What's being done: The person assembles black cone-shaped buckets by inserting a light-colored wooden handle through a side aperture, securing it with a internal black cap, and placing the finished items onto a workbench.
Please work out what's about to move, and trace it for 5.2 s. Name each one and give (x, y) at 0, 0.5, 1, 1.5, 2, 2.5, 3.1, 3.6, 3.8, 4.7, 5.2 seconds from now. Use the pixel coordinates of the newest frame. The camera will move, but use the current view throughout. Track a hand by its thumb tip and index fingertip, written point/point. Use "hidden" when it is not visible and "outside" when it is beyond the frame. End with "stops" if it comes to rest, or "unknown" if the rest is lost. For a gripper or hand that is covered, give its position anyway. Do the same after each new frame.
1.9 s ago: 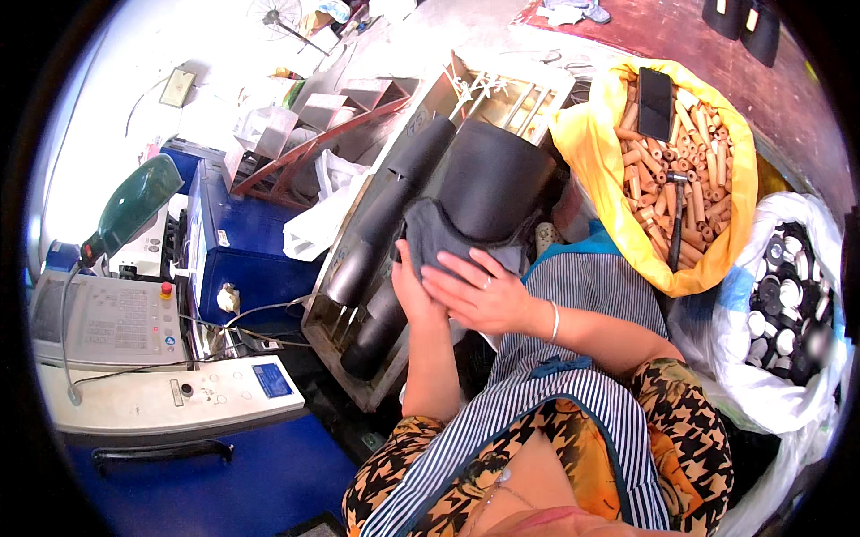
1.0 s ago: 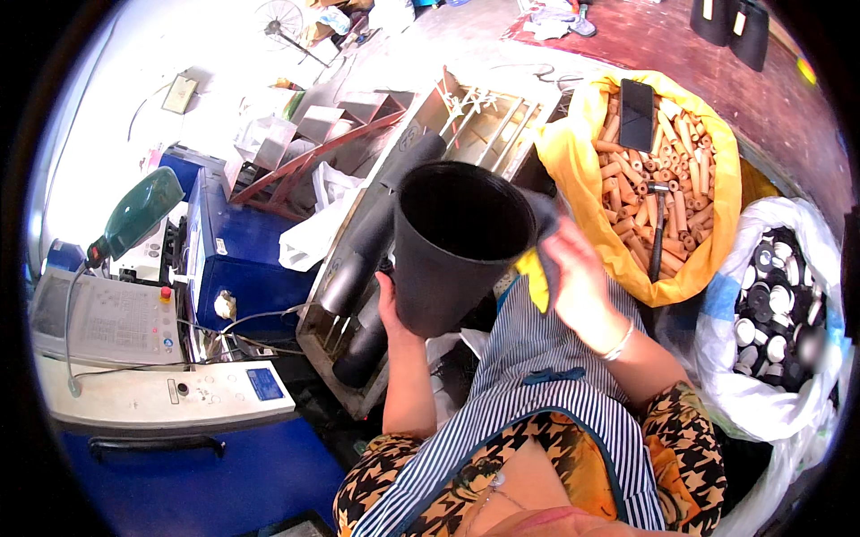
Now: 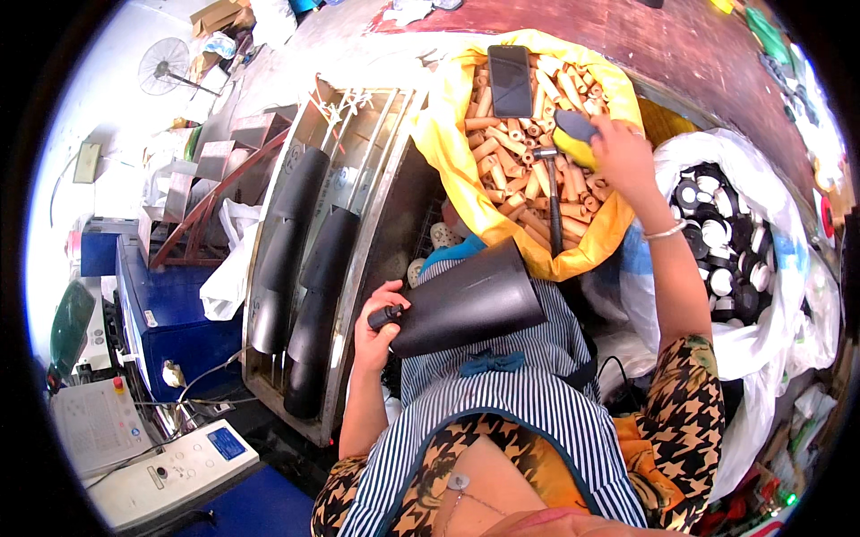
black cone-shaped jug body: (468, 299) (469, 327) (472, 323) (490, 316) (505, 315) (399, 278) (403, 265) (411, 271) (392, 280) (355, 274) (356, 249)
light wooden handle: hidden hidden (454, 344) (462, 341) (465, 329) (342, 309) (376, 314) (388, 318) (381, 327) (362, 322) (359, 323)
round black and white cap: hidden hidden hidden hidden (715, 237) (691, 266) (717, 259) (440, 309) (423, 301) (398, 278) hidden
left hand: (402, 329)/(397, 310) (368, 304)/(404, 311) (383, 300)/(416, 319) (407, 295)/(435, 319) (455, 346)/(451, 322) (352, 330)/(362, 312) (384, 321)/(391, 313) (391, 317)/(414, 308) (388, 321)/(409, 312) (372, 313)/(387, 300) (390, 313)/(357, 292)
right hand: (596, 141)/(594, 130) (507, 210)/(497, 195) (476, 356)/(459, 333) (464, 341)/(469, 344) (711, 249)/(717, 246) (705, 249)/(707, 248) (729, 231)/(734, 232) (468, 293)/(459, 275) (448, 298)/(417, 268) (412, 330)/(375, 271) (453, 250)/(427, 273)

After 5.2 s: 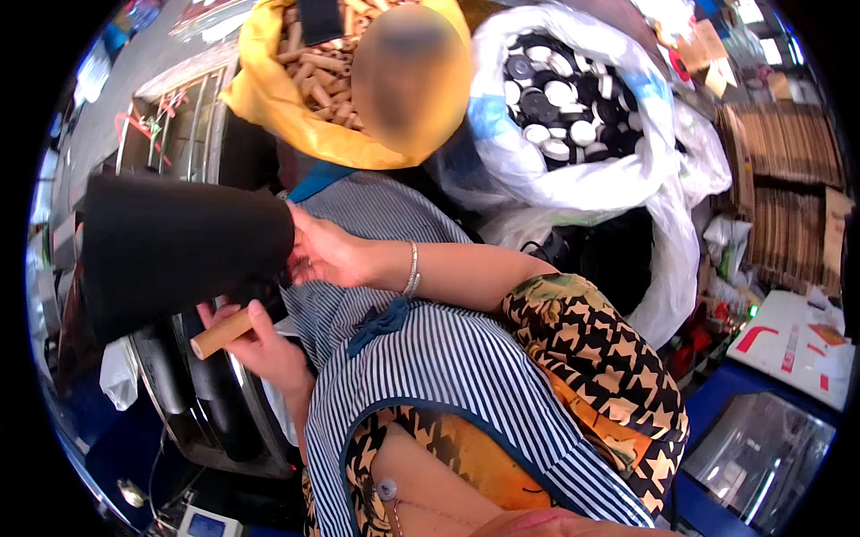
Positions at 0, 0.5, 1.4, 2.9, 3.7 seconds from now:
black cone-shaped jug body: (185, 251) (338, 242) (277, 254) (263, 391) (235, 319)
light wooden handle: (223, 333) (285, 278) (218, 279) (185, 368) (221, 409)
large black base disc: hidden hidden (392, 232) (265, 355) hidden
left hand: (247, 304)/(208, 300) (265, 299)/(253, 274) (222, 315)/(205, 311) (203, 355)/(212, 346) (279, 374)/(274, 366)
right hand: (283, 204)/(267, 243) (578, 231)/(583, 230) (419, 220)/(412, 180) (346, 411)/(282, 388) (271, 185)/(270, 203)

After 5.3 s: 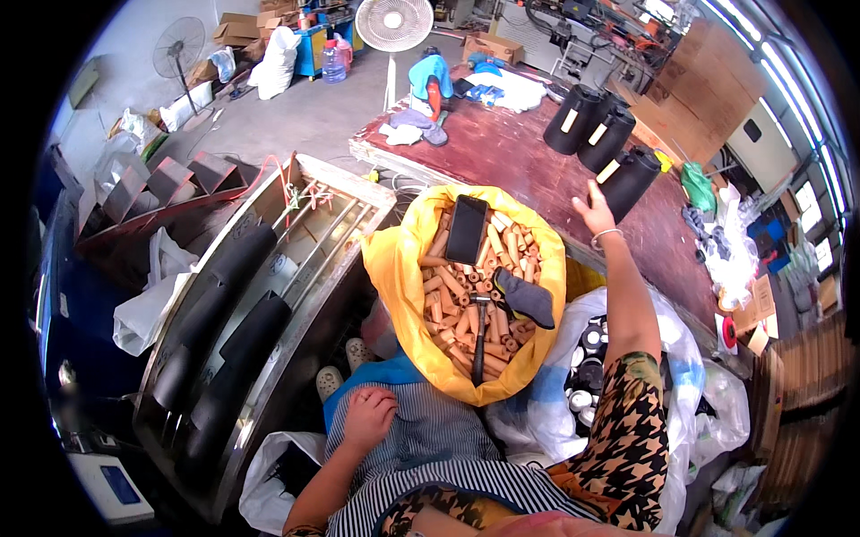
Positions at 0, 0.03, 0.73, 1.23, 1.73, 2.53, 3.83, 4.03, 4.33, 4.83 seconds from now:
black cone-shaped jug body: (626, 185) (611, 176) stops
black cone-shaped jug body: hidden hidden hidden outside (327, 524) outside (299, 483) (244, 476) (160, 438) (158, 424)
left hand: (393, 412)/(393, 407) (394, 412)/(393, 406) (314, 431)/(316, 427) outside (300, 515)/(293, 515) outside (273, 487)/(278, 479) (240, 497)/(238, 482) (173, 478)/(177, 473) (151, 433)/(158, 436)
right hand: (569, 200)/(586, 181) (561, 202)/(573, 181) outside outside (224, 527)/(237, 529) (237, 507)/(249, 509) (303, 489)/(283, 469) (332, 459)/(325, 449) (331, 454)/(333, 445) (328, 459)/(328, 452)

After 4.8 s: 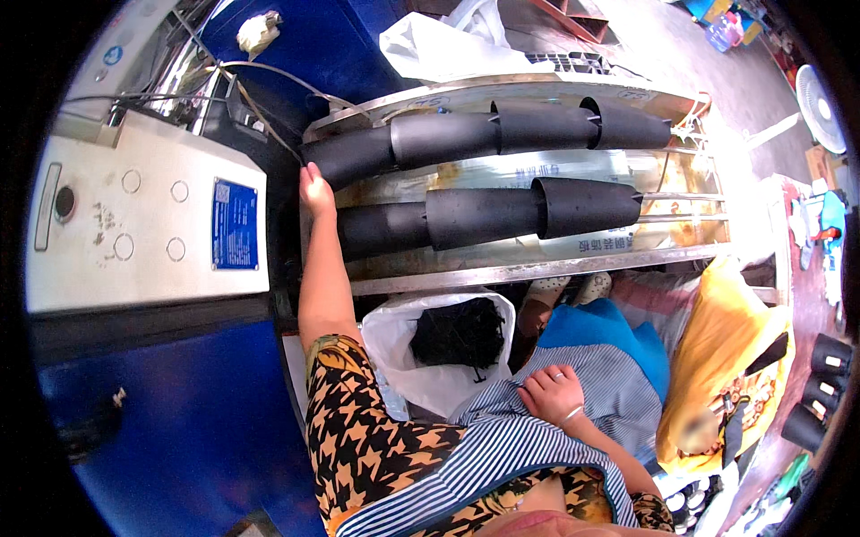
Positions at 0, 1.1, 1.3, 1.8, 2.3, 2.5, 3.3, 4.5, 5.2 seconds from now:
grey and yellow cloth: hidden (737, 438) (737, 438) (737, 438) (737, 438) (737, 438) (737, 438) (674, 296) (611, 260)
black cone-shaped jug body: (349, 156) (391, 146) (387, 157) stops
black cone-shaped jug body: (587, 207) (587, 207) (587, 207) (602, 207) (633, 230) (636, 233) (624, 230) (649, 282) (623, 252)
left hand: (324, 154)/(328, 160) (380, 146)/(359, 136) (515, 147)/(516, 129) (621, 189)/(627, 175) (629, 186)/(633, 153) (633, 188)/(638, 154) (610, 183)/(622, 155) (616, 292)/(649, 276) (654, 267)/(642, 232)
right hand: (525, 389)/(535, 385) (525, 389)/(532, 387) (526, 390)/(532, 387) (545, 388)/(548, 383) (540, 384)/(543, 377) (541, 387)/(546, 380) (667, 426)/(674, 424) (677, 301)/(673, 286) (607, 275)/(619, 256)

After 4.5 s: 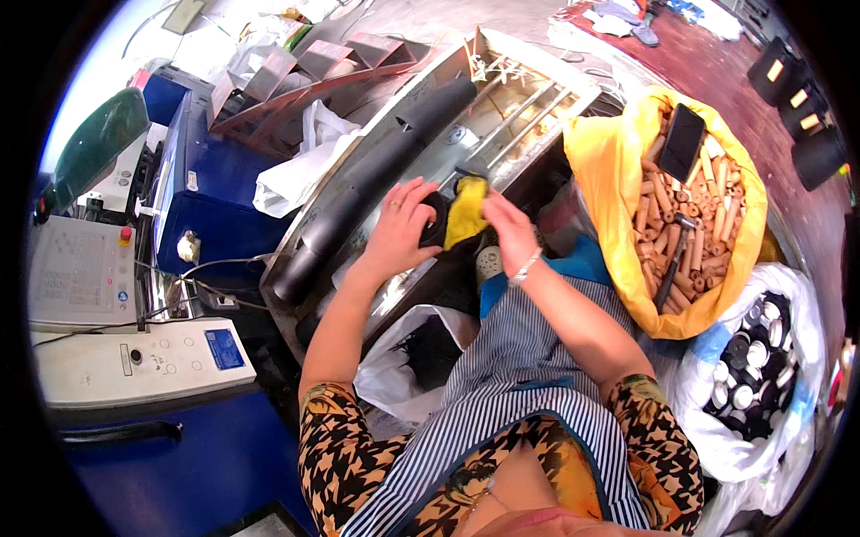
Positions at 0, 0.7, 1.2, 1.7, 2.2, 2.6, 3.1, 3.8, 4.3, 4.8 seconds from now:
grey and yellow cloth: (466, 209) (452, 225) (428, 215) (489, 155) (468, 260) (517, 185) (496, 296) (630, 254) (747, 215) (725, 233)
black cone-shaped jug body: (434, 222) (413, 221) (454, 223) (419, 248) (413, 203) (453, 233) (421, 242) (534, 271) (556, 318) (560, 329)
left hand: (435, 247)/(429, 219) (456, 204)/(432, 192) (412, 282)/(393, 269) (423, 328)/(395, 315) (415, 302)/(398, 290) (392, 283)/(420, 270) (408, 277)/(429, 258) (458, 270)/(477, 262) (467, 297)/(474, 279) (483, 308)/(497, 305)
right hand: (485, 208)/(478, 201) (465, 235)/(467, 215) (416, 293)/(413, 246) (502, 185)/(504, 157) (470, 292)/(465, 263) (524, 170)/(495, 155) (486, 232)/(453, 236) (643, 260)/(610, 232) (755, 231)/(759, 214) (698, 250)/(710, 233)

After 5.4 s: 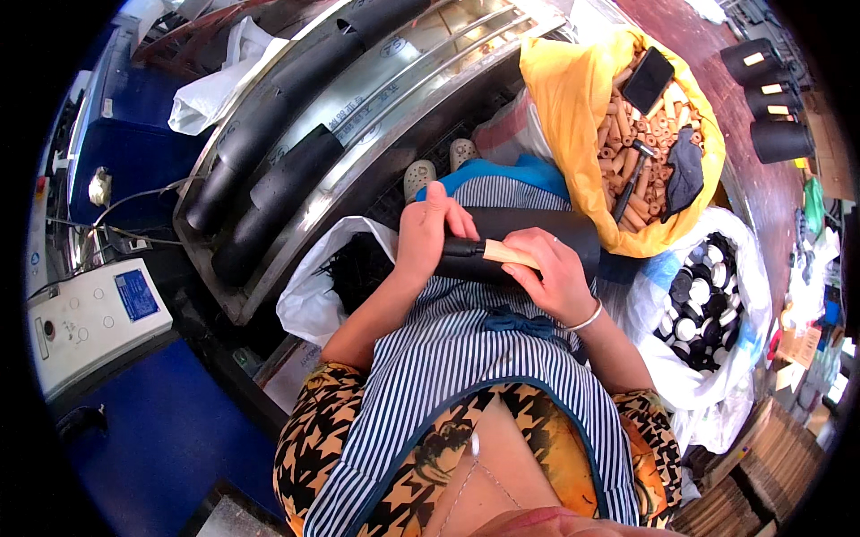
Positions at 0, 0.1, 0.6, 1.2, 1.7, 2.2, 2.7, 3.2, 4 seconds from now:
black cone-shaped jug body: (521, 239) (522, 237) (557, 256) (541, 246) (431, 157) (423, 156) (425, 156) (420, 160) (429, 153)
light wooden handle: (511, 254) (503, 259) (484, 283) (500, 224) (368, 187) (397, 214) stops
round black and white cap: hidden hidden hidden (657, 321) (697, 300) (490, 184) (489, 175) stops
left hand: (437, 184)/(461, 234) (451, 197)/(468, 234) (475, 265)/(503, 221) (491, 257)/(486, 213) (382, 206)/(388, 201) (417, 201)/(441, 196) (418, 197)/(440, 192) (415, 200)/(435, 196) (423, 198)/(441, 196)
right hand: (507, 271)/(512, 245) (504, 276)/(506, 252) (477, 300)/(491, 287) (651, 330)/(666, 308) (686, 297)/(702, 291) (500, 189)/(522, 138) (516, 212)/(486, 173) (513, 199)/(499, 192) (494, 208)/(517, 170)

